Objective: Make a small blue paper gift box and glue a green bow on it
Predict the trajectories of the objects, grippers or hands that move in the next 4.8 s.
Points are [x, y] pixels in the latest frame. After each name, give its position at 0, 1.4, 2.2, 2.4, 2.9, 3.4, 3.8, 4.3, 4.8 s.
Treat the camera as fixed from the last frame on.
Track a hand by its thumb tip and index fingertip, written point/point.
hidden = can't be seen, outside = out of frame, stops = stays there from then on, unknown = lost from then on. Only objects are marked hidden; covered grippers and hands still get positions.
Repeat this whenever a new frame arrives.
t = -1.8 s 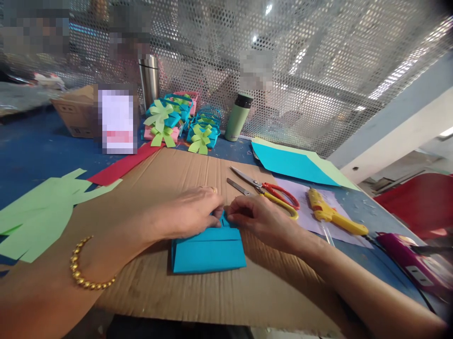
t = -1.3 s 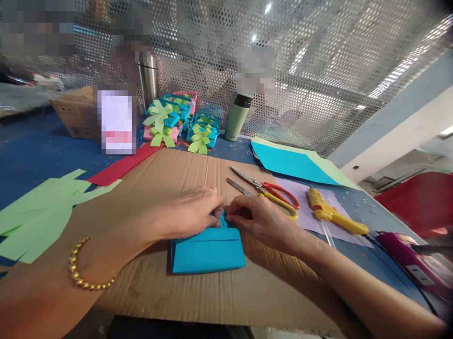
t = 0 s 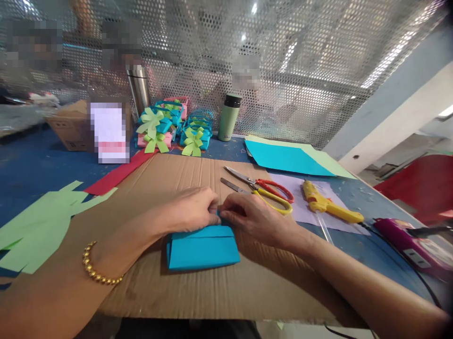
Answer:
right hand: [224, 212]/[226, 217] [233, 223]/[234, 222] [234, 224]/[229, 222] [232, 223]/[229, 221] [234, 215]/[230, 220] [232, 217]/[232, 221] [231, 214]/[232, 221] [226, 215]/[232, 217] [225, 215]/[231, 217]

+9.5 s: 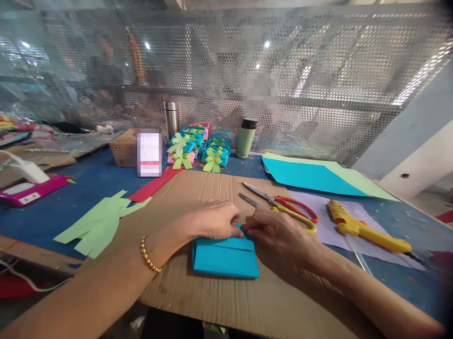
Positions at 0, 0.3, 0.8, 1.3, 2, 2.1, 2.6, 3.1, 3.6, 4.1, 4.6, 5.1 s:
blue paper gift box: [226, 254] [224, 254] [221, 254] [222, 253] [221, 252] [222, 252] [222, 253] [222, 251] [223, 234] [253, 222] [247, 199] [245, 203]
left hand: [243, 236]/[231, 229] [242, 236]/[230, 229] [239, 233]/[229, 227] [239, 230]/[231, 228] [240, 234]/[229, 227] [240, 234]/[229, 227] [239, 234]/[228, 226] [239, 232]/[229, 226] [236, 210]/[244, 210] [250, 201]/[254, 208] [224, 161]/[222, 157] [244, 193]/[239, 187]
right hand: [248, 230]/[246, 232] [248, 230]/[245, 232] [249, 231]/[245, 234] [249, 232]/[245, 234] [248, 232]/[245, 234] [249, 231]/[245, 234] [249, 231]/[244, 234] [248, 229]/[244, 234] [264, 208]/[254, 212] [279, 210]/[277, 229] [286, 206]/[269, 209] [269, 202]/[263, 208]

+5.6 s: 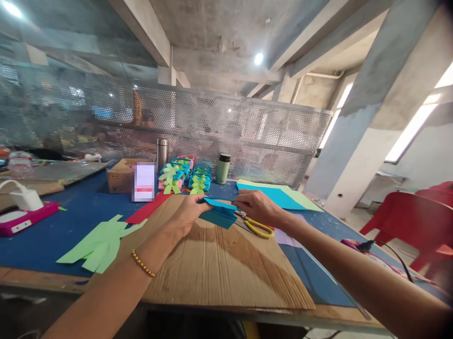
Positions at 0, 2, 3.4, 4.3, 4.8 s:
left hand: [219, 204]/[215, 205] [226, 211]/[223, 207] [226, 209]/[226, 207] [222, 212]/[222, 215] [220, 212]/[219, 217]
right hand: [233, 203]/[237, 213] [295, 225]/[296, 223] [223, 225]/[216, 223] [218, 230]/[216, 232] [218, 231]/[220, 235]

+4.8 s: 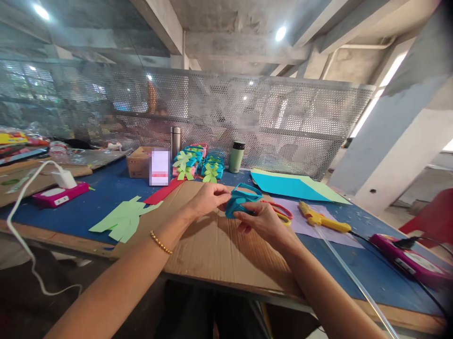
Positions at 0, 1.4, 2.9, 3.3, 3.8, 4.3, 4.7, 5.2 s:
left hand: [234, 197]/[232, 201] [233, 204]/[236, 205] [231, 214]/[235, 215] [231, 214]/[234, 218] [234, 221]/[236, 221] [233, 220]/[236, 221] [233, 217]/[230, 218] [237, 213]/[237, 210]
right hand: [231, 215]/[233, 220] [234, 221]/[235, 223] [232, 218]/[228, 221] [233, 218]/[228, 220] [233, 218]/[229, 220] [233, 217]/[228, 220] [233, 213]/[230, 212] [244, 207]/[240, 207]

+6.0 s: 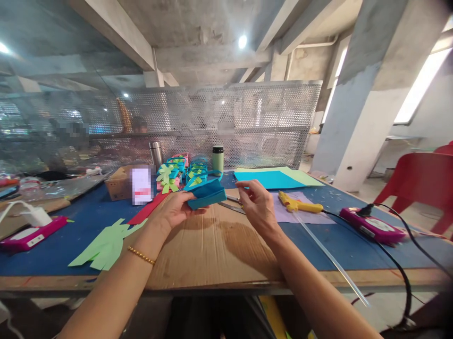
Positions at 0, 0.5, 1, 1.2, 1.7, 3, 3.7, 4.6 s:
blue paper gift box: [207, 194] [203, 199] [210, 206] [212, 206] [221, 198] stops
left hand: [199, 196]/[202, 192] [201, 198]/[204, 193] [206, 208]/[211, 197] [206, 205]/[211, 195] [230, 216]/[227, 204] [225, 214]/[222, 222] [228, 210]/[229, 218] [225, 203]/[228, 205]
right hand: [240, 188]/[234, 187] [225, 196]/[214, 199] [223, 204]/[220, 210] [227, 202]/[225, 208] [236, 199]/[239, 206] [231, 196]/[236, 209] [231, 197]/[236, 210] [228, 194]/[228, 204]

